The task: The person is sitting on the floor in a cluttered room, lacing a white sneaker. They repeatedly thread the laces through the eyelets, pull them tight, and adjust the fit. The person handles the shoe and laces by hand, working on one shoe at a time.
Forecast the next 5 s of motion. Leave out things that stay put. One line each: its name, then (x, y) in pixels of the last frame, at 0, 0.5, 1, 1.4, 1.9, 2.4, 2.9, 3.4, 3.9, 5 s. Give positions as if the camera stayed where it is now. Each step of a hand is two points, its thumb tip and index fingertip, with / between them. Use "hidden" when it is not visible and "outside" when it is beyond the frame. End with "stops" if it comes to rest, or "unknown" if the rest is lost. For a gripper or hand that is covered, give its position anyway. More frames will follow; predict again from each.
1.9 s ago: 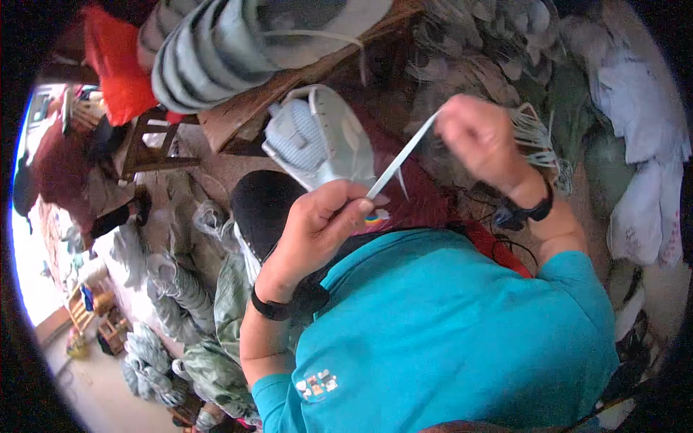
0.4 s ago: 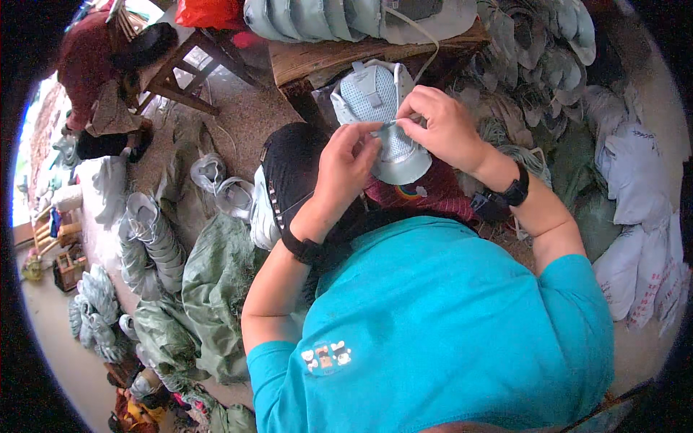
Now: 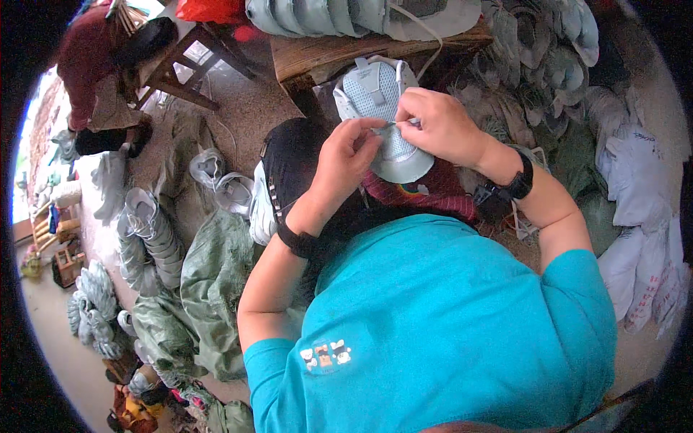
white mesh sneaker upper: (383, 115) (384, 115) (381, 117) (379, 117) (370, 122) (391, 119) (383, 120) (384, 122) (388, 120) (384, 113)
flat pale shoelace: (392, 124) (392, 126) (393, 128) (392, 125) (390, 124) (346, 149) (388, 125) (392, 125) (392, 123) (385, 116)
left hand: (376, 139)/(380, 125) (374, 142)/(382, 126) (386, 142)/(384, 128) (389, 137)/(383, 127) (374, 134)/(369, 131) (168, 264)/(170, 258) (291, 120)/(304, 113) (368, 144)/(366, 155) (370, 136)/(370, 150) (361, 106)/(354, 113)
right hand: (405, 123)/(410, 116) (406, 126)/(410, 119) (405, 127)/(408, 120) (397, 123)/(400, 114) (400, 124)/(399, 116) (454, 125)/(454, 121) (513, 96)/(508, 90) (524, 125)/(521, 124) (416, 115)/(418, 118) (402, 115)/(395, 92)

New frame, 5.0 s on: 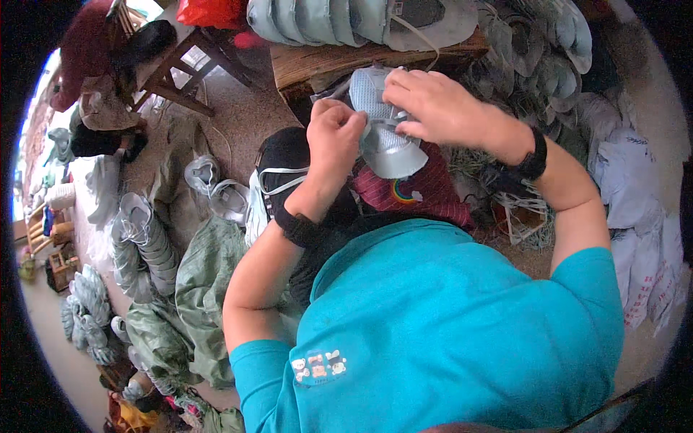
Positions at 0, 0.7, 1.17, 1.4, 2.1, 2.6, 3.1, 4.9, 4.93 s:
white mesh sneaker upper: (382, 122) (396, 126) (385, 119) (384, 120) (383, 124) (378, 116) (370, 139) (382, 124) (383, 124)
flat pale shoelace: (383, 124) (397, 121) (383, 112) (382, 111) (371, 116) (359, 139) (353, 86) (378, 118) (379, 118)
left hand: (360, 115)/(352, 122) (387, 92)/(383, 90) (366, 78)/(369, 79) (363, 72)/(368, 69) (358, 88)/(342, 86) (336, 88)/(323, 80) (344, 78)/(371, 94) (184, 116)/(185, 112) (187, 129)/(188, 125)
right hand: (400, 124)/(394, 101) (419, 125)/(413, 107) (396, 83)/(399, 95) (394, 41)/(387, 57) (312, 42)/(300, 34) unknown

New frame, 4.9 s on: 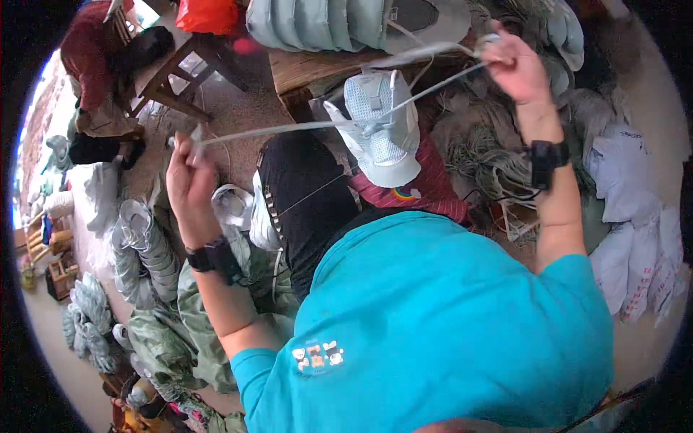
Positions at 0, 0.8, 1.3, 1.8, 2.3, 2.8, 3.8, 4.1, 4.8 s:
left hand: (189, 137)/(189, 132) (295, 125)/(303, 122) (350, 136)/(354, 145) (357, 132)/(351, 138) (351, 133)/(342, 130) (363, 85)/(366, 99) (144, 169)/(148, 164) (251, 129)/(240, 119) (344, 124)/(333, 125)
right hand: (495, 35)/(483, 27) (427, 98)/(417, 95) (412, 109)/(411, 109) (404, 113)/(407, 110) (409, 111)/(395, 94) (392, 115)/(402, 107) (533, 19)/(522, 10) (476, 47)/(474, 33) (404, 88)/(406, 84)

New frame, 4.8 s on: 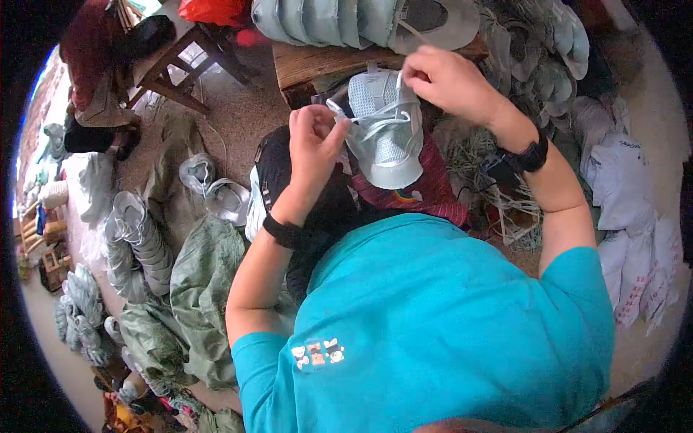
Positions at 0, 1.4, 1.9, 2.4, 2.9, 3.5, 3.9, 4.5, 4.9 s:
left hand: (347, 122)/(335, 122) (176, 140)/(181, 130) (189, 139)/(189, 130) (345, 130)/(347, 137) (352, 118)/(343, 116) (347, 107)/(344, 115) (360, 83)/(348, 78) (344, 89)/(334, 82) (339, 98)/(338, 85)
right hand: (411, 89)/(413, 84) (480, 74)/(467, 73) (513, 124)/(507, 119) (422, 103)/(417, 107) (417, 103)/(418, 107) (403, 103)/(418, 109) (407, 104)/(397, 85) (388, 91)/(398, 90) (394, 94)/(405, 85)

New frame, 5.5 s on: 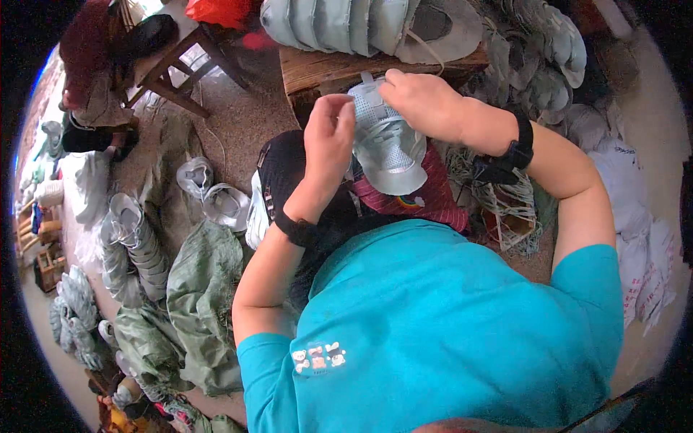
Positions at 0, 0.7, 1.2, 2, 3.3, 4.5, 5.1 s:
left hand: (349, 104)/(350, 98) (367, 129)/(357, 117) (368, 127)/(359, 121) (342, 119)/(347, 112) (379, 119)/(374, 104) (352, 146)/(350, 133) (349, 126)/(341, 112)
right hand: (399, 102)/(395, 95) (395, 113)/(392, 108) (379, 113)/(375, 101) (250, 108)/(241, 109) (393, 117)/(403, 109) (422, 115)/(416, 109) (420, 122)/(415, 112)

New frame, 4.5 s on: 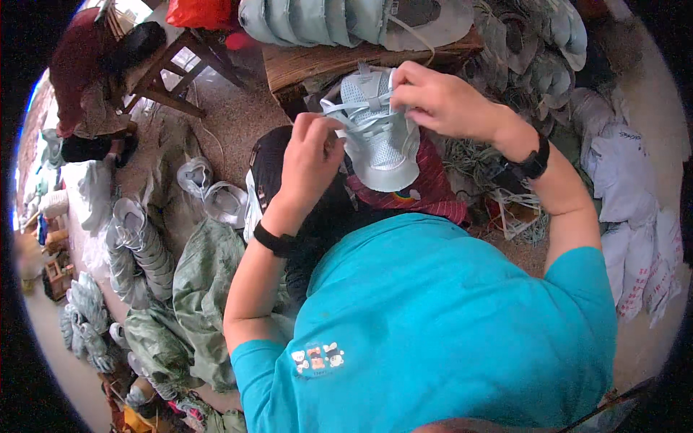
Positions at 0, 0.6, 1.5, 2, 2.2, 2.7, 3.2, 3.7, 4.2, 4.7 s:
left hand: (341, 140)/(338, 127) (338, 119)/(328, 106) (291, 106)/(289, 98) (365, 175)/(362, 172) (314, 152)/(315, 146) (227, 117)/(233, 107) (195, 150)/(189, 142) (343, 123)/(344, 129) (343, 119)/(334, 114) (335, 127)/(333, 111)
right hand: (412, 104)/(405, 98) (412, 112)/(405, 101) (423, 74)/(420, 71) (390, 96)/(384, 87) (402, 95)/(412, 90) (478, 36)/(454, 32) (499, 67)/(490, 58) (411, 99)/(410, 97) (415, 92)/(406, 87) (401, 100)/(411, 106)

